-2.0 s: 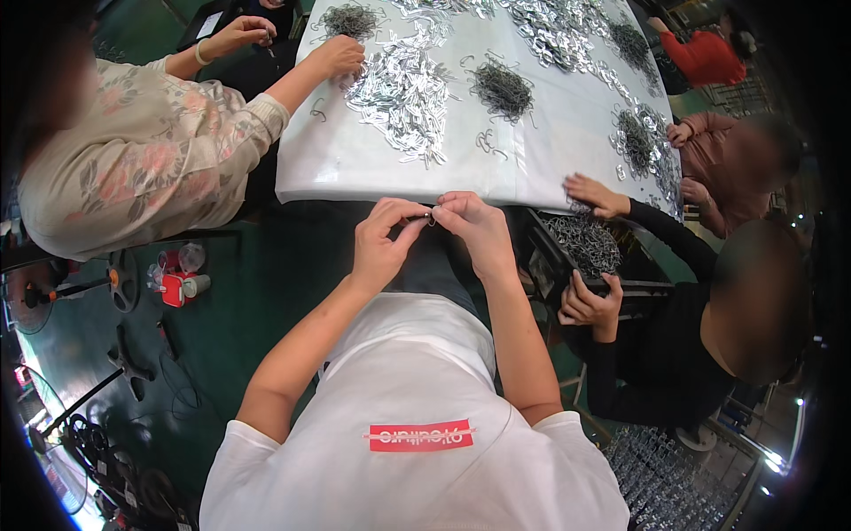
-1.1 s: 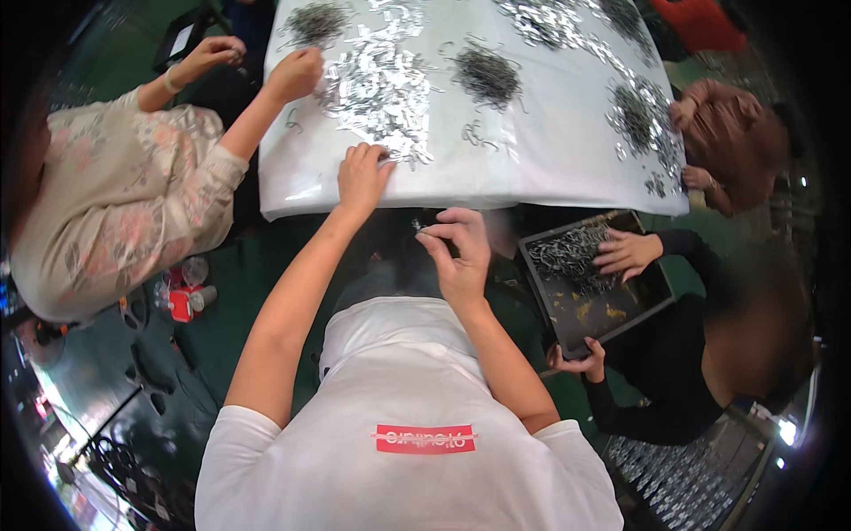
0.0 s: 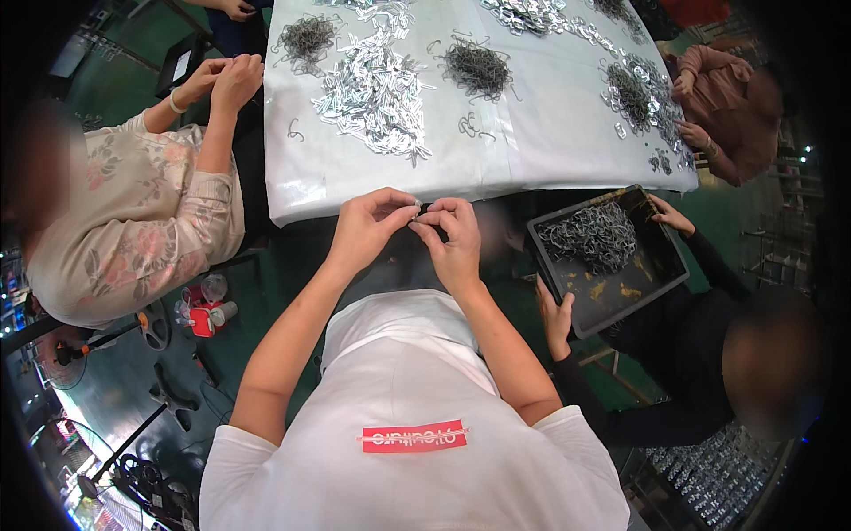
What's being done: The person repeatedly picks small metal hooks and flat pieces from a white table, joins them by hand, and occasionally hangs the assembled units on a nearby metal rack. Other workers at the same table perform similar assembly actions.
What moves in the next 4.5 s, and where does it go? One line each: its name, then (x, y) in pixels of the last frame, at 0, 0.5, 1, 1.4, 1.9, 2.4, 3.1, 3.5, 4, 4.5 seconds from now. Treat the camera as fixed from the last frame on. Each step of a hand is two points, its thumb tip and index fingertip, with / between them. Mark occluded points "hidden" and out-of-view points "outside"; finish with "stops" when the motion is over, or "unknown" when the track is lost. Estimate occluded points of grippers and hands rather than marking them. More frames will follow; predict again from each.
chain of metal hooks and flat pieces: (416, 214) (410, 217) (420, 228) (422, 231) (431, 218) (433, 225) (437, 222) (428, 213) (433, 218) (443, 210)
tangled clump of dark wire hooks: (477, 69) (477, 69) (477, 69) (477, 69) (477, 69) (477, 69) (477, 69) (477, 69) (477, 69) (510, 64)
small wire hook: hidden hidden (502, 121) (452, 207) (436, 213) hidden hidden hidden hidden hidden
flat silver metal piece: hidden hidden hidden hidden hidden hidden (424, 172) (427, 204) hidden hidden
left hand: (410, 210)/(413, 204) (404, 223)/(408, 216) (408, 235)/(412, 228) (412, 237)/(416, 228) (424, 230)/(425, 214) (400, 146)/(405, 134) (420, 178)/(421, 172) (422, 211)/(421, 204) (430, 228)/(430, 219) (442, 221)/(441, 211)
right hand: (417, 226)/(424, 219) (515, 110)/(516, 110) (498, 114)/(499, 118) (454, 211)/(450, 209) (435, 219)/(437, 215) (438, 231)/(443, 228) (439, 225)/(442, 224) (428, 219)/(433, 217) (476, 134)/(491, 109) (513, 82)/(520, 67)

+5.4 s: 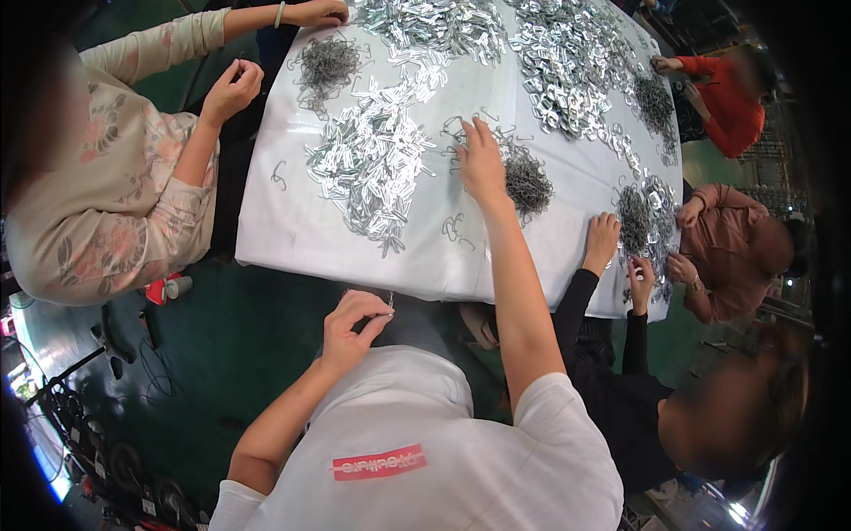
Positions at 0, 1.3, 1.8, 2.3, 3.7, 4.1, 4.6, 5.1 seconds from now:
chain of metal hooks and flat pieces: (392, 307) (389, 312) (387, 328) (382, 324) (397, 314) (397, 323) (398, 320) (403, 326)
small wire hook: hidden (449, 226) (392, 325) hidden hidden hidden hidden hidden
small wire hook: hidden hidden hidden hidden hidden (459, 189) (431, 258) (407, 324)
left hand: (388, 316)/(387, 310) (382, 318)/(384, 312) (379, 330)/(381, 323) (373, 282)/(376, 274) (388, 319)/(391, 311) (388, 330)/(392, 321) stops
right hand: (457, 148)/(465, 123) (445, 229)/(445, 228) (395, 320)/(396, 313) (390, 327)/(396, 327) (399, 320)/(410, 316) (461, 190)/(465, 191) (433, 264)/(434, 258) (414, 323)/(412, 315)

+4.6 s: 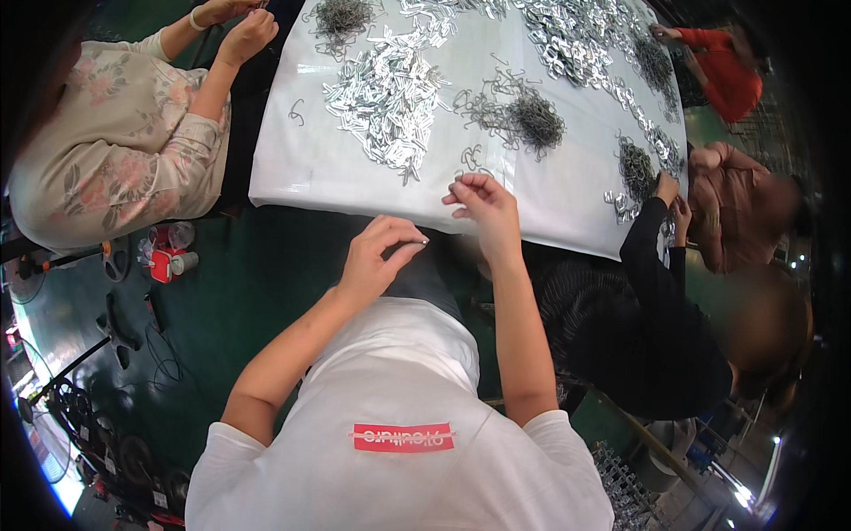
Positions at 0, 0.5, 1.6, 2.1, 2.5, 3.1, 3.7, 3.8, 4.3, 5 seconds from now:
chain of metal hooks and flat pieces: (424, 242) (429, 249) (420, 231) (417, 222) (422, 222) (429, 224) (421, 230) (423, 231) (428, 235) (442, 237)
small wire hook: (455, 182) (433, 248) hidden hidden hidden hidden hidden hidden hidden hidden
small wire hook: hidden hidden hidden hidden hidden hidden (515, 147) (523, 153) (494, 183) (448, 237)
left hand: (416, 247)/(420, 238) (419, 252)/(423, 242) (407, 155)/(401, 152) (423, 201)/(423, 196) (420, 213)/(423, 207) (421, 229)/(425, 220) (417, 240)/(420, 230) (418, 240)/(421, 231) (420, 242)/(424, 233) (431, 242)/(439, 232)
right hand: (457, 186)/(457, 183) (442, 245)/(438, 238) (422, 239)/(428, 236) (421, 228)/(426, 224) (421, 226)/(427, 223) (485, 185)/(489, 177) (516, 144)/(515, 148) (523, 151)/(522, 152) (494, 186)/(491, 188) (452, 239)/(447, 240)

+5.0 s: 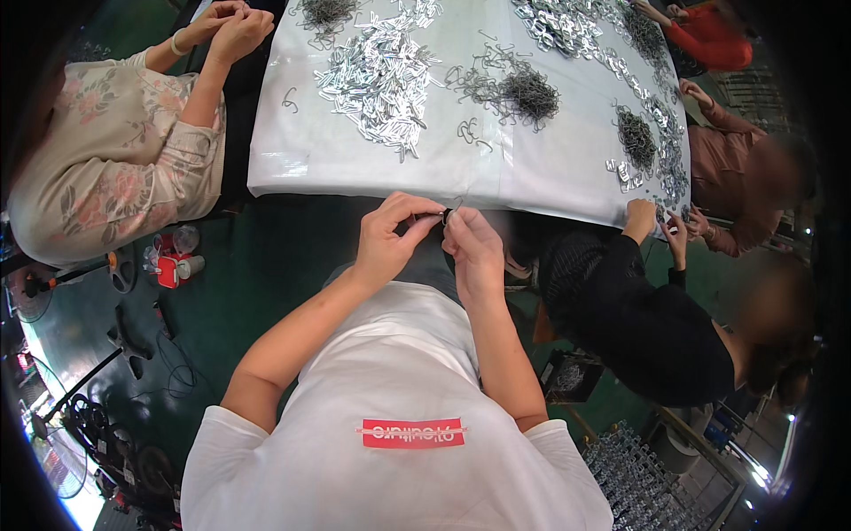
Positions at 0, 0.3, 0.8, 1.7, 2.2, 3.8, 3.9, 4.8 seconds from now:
chain of metal hooks and flat pieces: (443, 214) (445, 209) (435, 213) (427, 215) (432, 210) (442, 227) (442, 224) (424, 215)
small wire hook: hidden hidden hidden hidden (506, 122) (448, 221) (449, 220) hidden
flat silver metal piece: hidden hidden (398, 152) (432, 204) hidden hidden hidden hidden
left hand: (432, 220)/(439, 209) (434, 219)/(441, 201) (400, 157)/(392, 151) (424, 207)/(429, 198) (423, 216)/(430, 206) (427, 234)/(435, 221) (425, 232)/(433, 220) (421, 162)/(423, 154)
right hand: (453, 215)/(449, 217) (448, 212)/(451, 210) (437, 221)/(441, 220) (425, 225)/(428, 225) (504, 127)/(505, 129) (449, 226)/(453, 223) (447, 226)/(452, 224) (427, 220)/(431, 217)

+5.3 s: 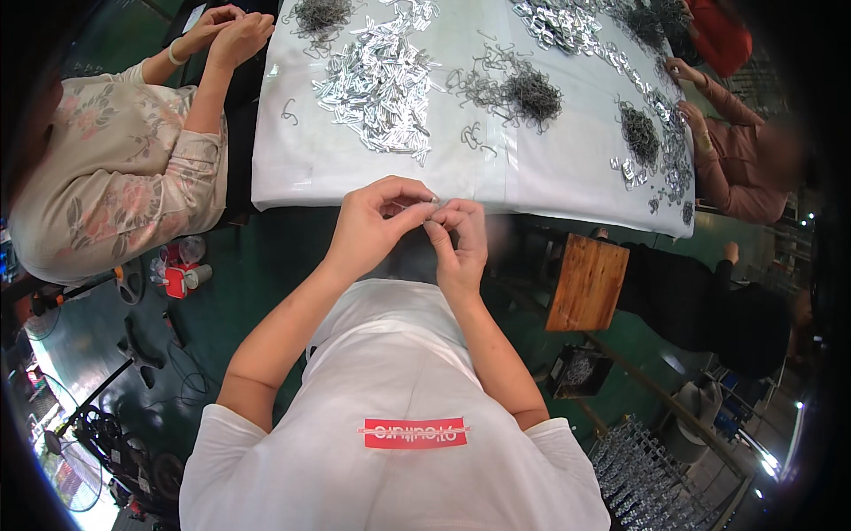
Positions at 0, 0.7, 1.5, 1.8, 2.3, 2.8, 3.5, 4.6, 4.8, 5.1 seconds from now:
chain of metal hooks and flat pieces: (432, 212) (417, 219) (424, 217) (443, 233) (470, 262) (523, 265) (552, 300) (308, 284) (280, 305) (278, 345)
small wire hook: hidden hidden (487, 98) (491, 154) (477, 260) hidden hidden hidden hidden hidden
left hand: (425, 209)/(428, 200) (418, 241)/(421, 227) (426, 237)/(429, 224) (435, 240)/(439, 229) (453, 263)/(464, 252) (504, 260)/(516, 257) (539, 304)/(551, 296) (321, 290)/(306, 290) (297, 306)/(283, 308) (291, 340)/(277, 344)
right hand: (428, 223)/(432, 219) (457, 103)/(459, 89) (487, 99)/(484, 105) (495, 161)/(490, 166) (479, 261)/(478, 253) (531, 282)/(533, 282) (554, 305)/(558, 307) (301, 287)/(305, 272) (279, 309)/(279, 286) (270, 342)/(279, 333)

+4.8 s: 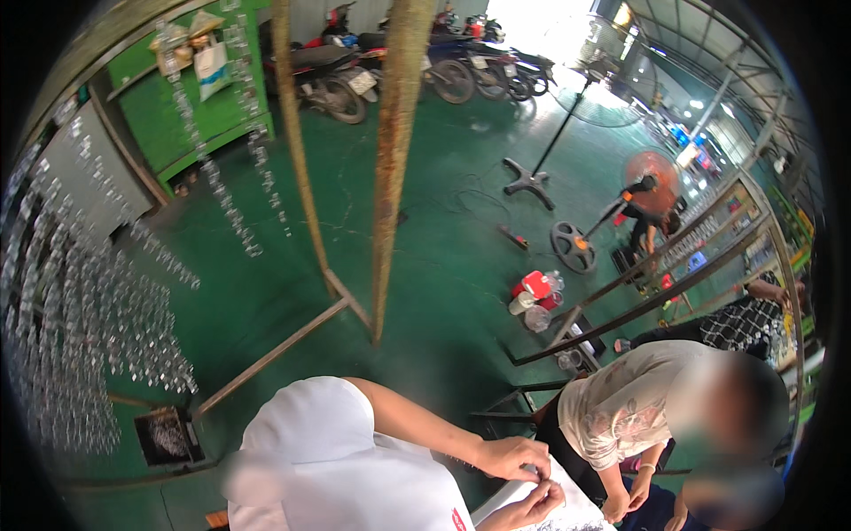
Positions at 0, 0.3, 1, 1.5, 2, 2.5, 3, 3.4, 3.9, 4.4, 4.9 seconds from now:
chain of metal hooks and flat pieces: (544, 479) (534, 459) (527, 449) (526, 455) (533, 456) (537, 451) (554, 421) (574, 372) (598, 318) (621, 286) (657, 254)
left hand: (534, 484)/(542, 479) (528, 467)/(535, 460) (520, 456)/(524, 448) (517, 461)/(521, 453) (523, 464)/(528, 455) (530, 453)/(538, 444) (545, 424)/(553, 415) (566, 374)/(576, 363) (589, 324)/(595, 318) (619, 286)/(623, 279) (664, 252)/(665, 247)
right hand: (549, 486)/(546, 482) (544, 465)/(537, 466) (535, 452)/(529, 454) (532, 459)/(526, 460) (538, 461)/(532, 463) (540, 452)/(540, 452) (556, 421)/(555, 424) (577, 374)/(577, 374) (603, 319)/(603, 318) (628, 279)/(629, 279) (652, 282)/(656, 281)

